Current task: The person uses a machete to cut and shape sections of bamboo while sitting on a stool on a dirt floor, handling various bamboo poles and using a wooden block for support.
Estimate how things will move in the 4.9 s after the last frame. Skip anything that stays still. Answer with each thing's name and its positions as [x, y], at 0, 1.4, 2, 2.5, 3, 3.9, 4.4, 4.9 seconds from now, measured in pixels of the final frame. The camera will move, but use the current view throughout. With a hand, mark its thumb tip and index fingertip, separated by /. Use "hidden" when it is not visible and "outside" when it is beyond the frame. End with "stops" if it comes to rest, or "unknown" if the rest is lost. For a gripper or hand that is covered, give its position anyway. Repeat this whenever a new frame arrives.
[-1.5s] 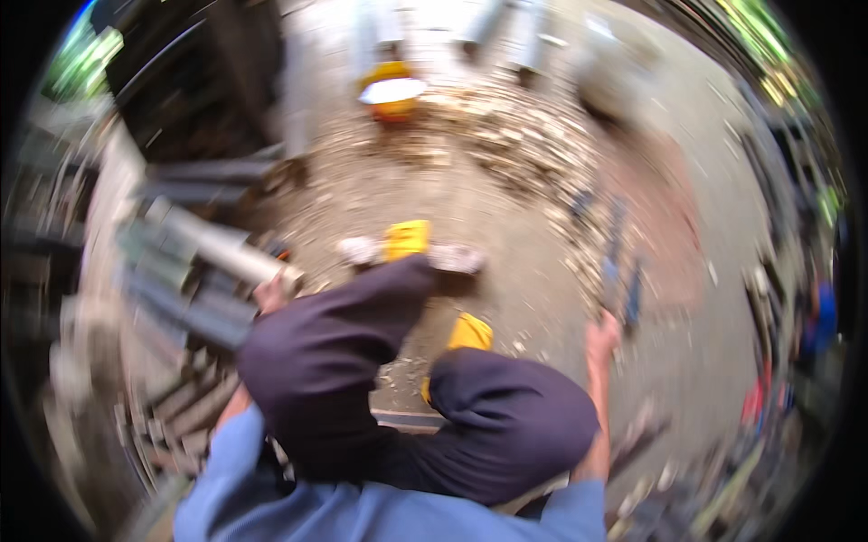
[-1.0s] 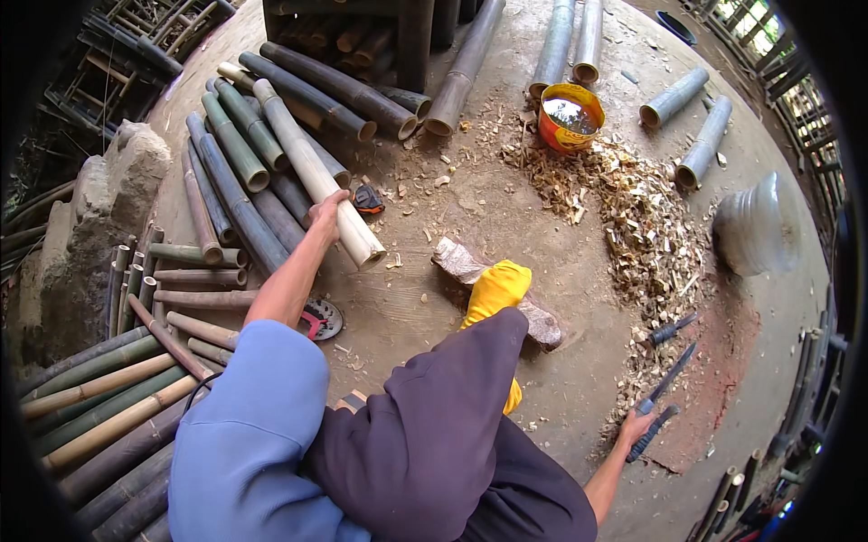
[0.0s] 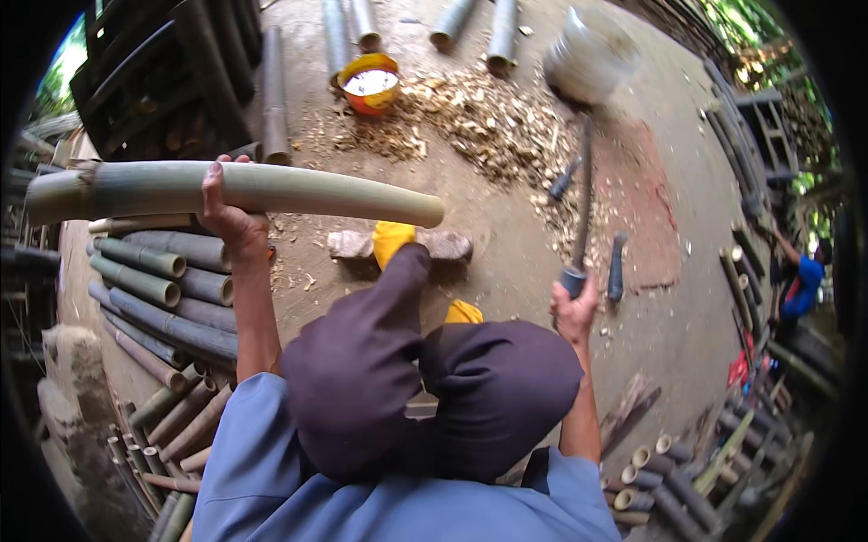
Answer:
pale shaved bamboo pole: [241, 187] [380, 178] [374, 180] [366, 174] [370, 181] [359, 191] [352, 194] [358, 189]
machete with gray handle: [583, 217] [464, 215] [449, 227] [449, 232] [453, 226] [480, 206] [507, 201] [454, 228]
left hand: [214, 167]/[220, 159] [328, 169]/[320, 102] [303, 172]/[313, 97] [318, 140]/[302, 100] [304, 174]/[302, 100] [274, 189]/[283, 99] [267, 158]/[266, 110] [279, 160]/[275, 100]
right hand: [557, 285]/[570, 272] [458, 271]/[470, 268] [456, 273]/[471, 270] [452, 281]/[464, 277] [452, 274]/[466, 271] [461, 273]/[479, 264] [467, 272]/[490, 258] [454, 278]/[467, 276]

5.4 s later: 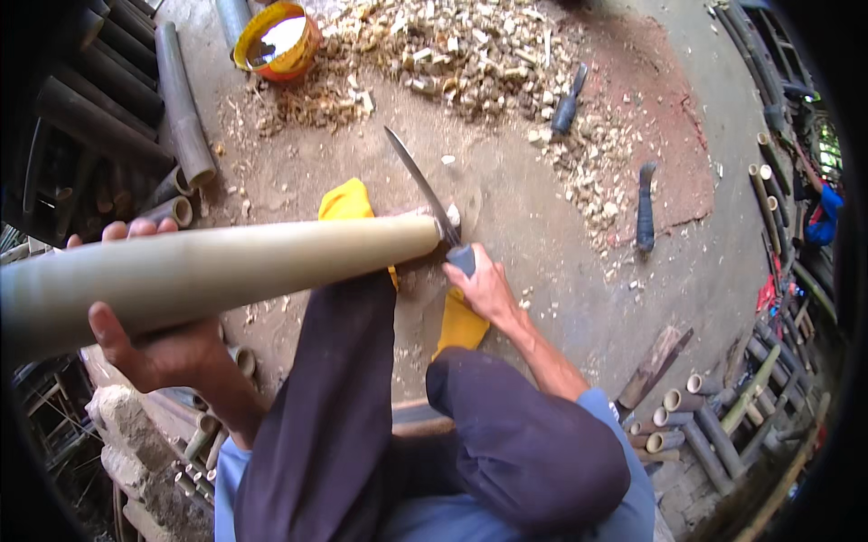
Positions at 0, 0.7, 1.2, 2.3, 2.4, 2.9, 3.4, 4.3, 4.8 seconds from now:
pale shaved bamboo pole: [237, 267] [244, 273] [237, 288] [237, 259] [230, 266] [225, 262] [234, 272] stops
machete with gray handle: [430, 198] [428, 195] [420, 200] [477, 172] [427, 184] [438, 194] [433, 199] [418, 198] [428, 179]
left hand: [104, 328]/[89, 237] [119, 349]/[84, 234] [136, 398]/[73, 255] [106, 316]/[86, 225] [118, 328]/[90, 223] [112, 314]/[89, 204] [117, 385]/[69, 234] [117, 352]/[77, 233] [104, 360]/[68, 233]

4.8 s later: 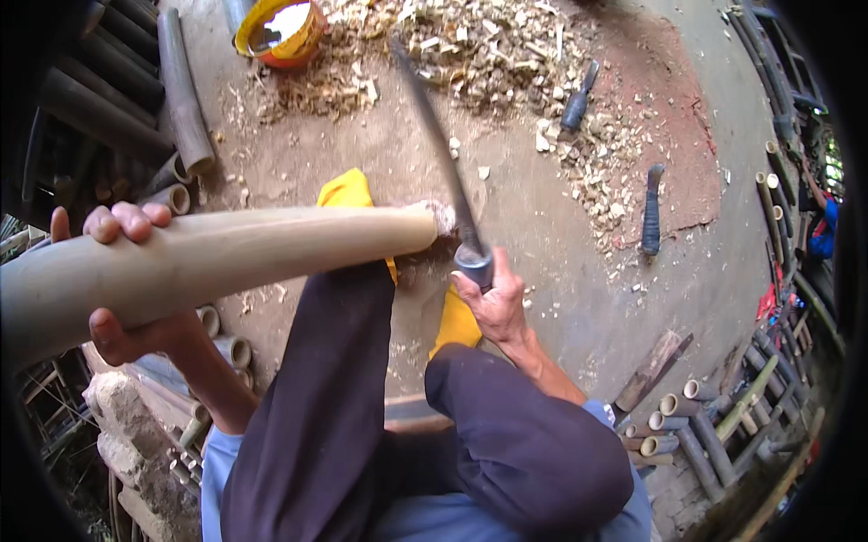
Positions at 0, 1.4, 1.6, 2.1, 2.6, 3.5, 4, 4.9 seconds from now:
pale shaved bamboo pole: [237, 253] [256, 240] [245, 261] [259, 255] [238, 247] [257, 261] [262, 253] [256, 242]
machete with gray handle: [448, 169] [463, 210] [443, 172] [531, 152] [432, 188] [435, 188] [455, 186] [449, 184]
left hand: [102, 346]/[69, 212] [125, 323]/[93, 203] [123, 360]/[76, 225] [145, 379]/[71, 216] [111, 353]/[74, 180] [117, 388]/[67, 242] [126, 373]/[79, 217] [89, 302]/[85, 216]
right hand: [454, 275]/[474, 252] [462, 261]/[485, 245] [454, 274]/[467, 259] [480, 284]/[489, 260] [453, 269]/[468, 258] [452, 259]/[473, 249] [465, 252]/[479, 248] [457, 268]/[470, 256]

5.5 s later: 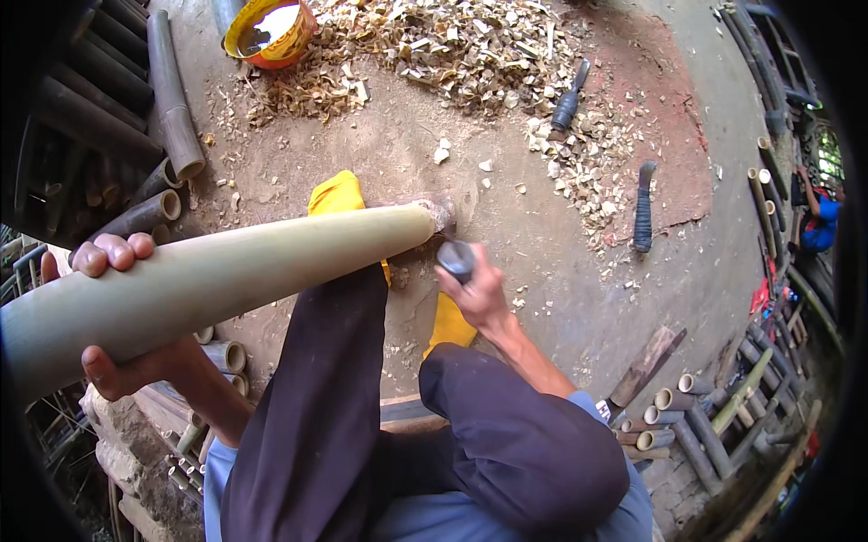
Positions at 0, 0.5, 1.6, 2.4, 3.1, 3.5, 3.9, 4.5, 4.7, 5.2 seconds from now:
pale shaved bamboo pole: [237, 271] [241, 263] [241, 248] [233, 238] [240, 260] [229, 266] [243, 251] [239, 249] [236, 262] [130, 268]
machete with gray handle: [448, 233] [434, 186] [434, 184] [434, 182] [442, 166] [429, 173] [448, 168] [433, 181] [435, 167] [459, 171]
left hand: [98, 377]/[60, 252] [89, 342]/[67, 247] [93, 300]/[102, 244] [91, 299]/[88, 234] [92, 320]/[94, 246] [95, 316]/[98, 254] [92, 319]/[93, 248] [85, 327]/[81, 258] [93, 344]/[78, 261] [124, 301]/[105, 258]

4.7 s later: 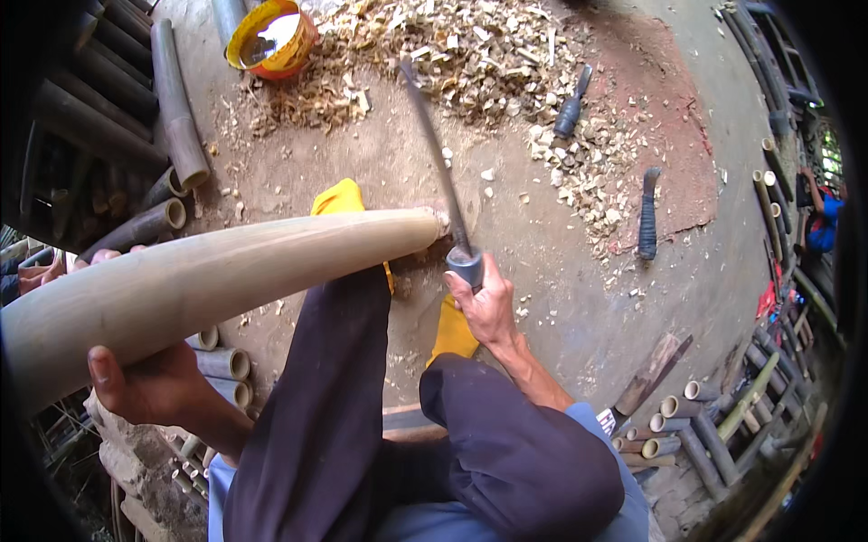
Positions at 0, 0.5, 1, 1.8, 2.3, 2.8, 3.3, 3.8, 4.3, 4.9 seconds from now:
pale shaved bamboo pole: [237, 270] [130, 274] [95, 289] [264, 272] [78, 230] [221, 217] [231, 220] [228, 231] [224, 236] [233, 246]
machete with gray handle: [442, 173] [468, 177] [454, 185] [458, 184] [474, 192] [458, 185] [442, 188] [452, 179] [472, 184] [490, 159]
left hand: [92, 350]/[80, 266] [123, 308]/[105, 264] [144, 259]/[132, 238] [264, 292]/[243, 269] [43, 211]/[47, 181] [155, 195]/[170, 168] [144, 214]/[152, 174] [145, 237]/[147, 184] [150, 250]/[149, 178] [107, 265]/[118, 212]
right hand: [452, 272]/[466, 262] [451, 267]/[465, 257] [465, 255]/[473, 245] [461, 266]/[479, 254] [465, 275]/[482, 259] [457, 295]/[484, 267] [451, 272]/[469, 255] [456, 270]/[476, 254] [455, 276]/[472, 260] [464, 285]/[497, 251]

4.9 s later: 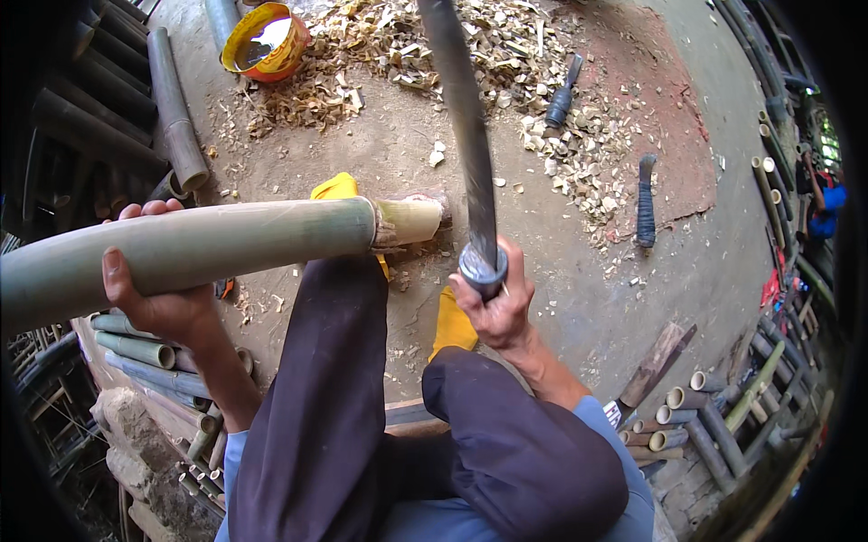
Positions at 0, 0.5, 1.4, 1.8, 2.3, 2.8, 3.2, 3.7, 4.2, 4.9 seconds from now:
pale shaved bamboo pole: [228, 241] [234, 247] [229, 244] [164, 237] [204, 236] [187, 229] [202, 235] [208, 247] [206, 241] [220, 242]
machete with gray handle: [473, 149] [474, 152] [460, 163] [460, 196] [475, 148] [432, 169] [451, 216] [425, 178] [429, 174] [432, 179]
left hand: [107, 260]/[118, 212] [116, 286]/[119, 214] [108, 273]/[107, 217] [118, 250]/[113, 188] [110, 256]/[109, 211] [114, 252]/[107, 191] [109, 241]/[114, 204] [114, 291]/[105, 214] [96, 262]/[99, 214] [103, 300]/[90, 212]
right hand: [453, 273]/[484, 238] [450, 263]/[470, 243] [451, 258]/[473, 238] [458, 253]/[476, 242] [450, 254]/[472, 236] [443, 249]/[461, 235] [445, 254]/[465, 240] [441, 255]/[456, 243] stops

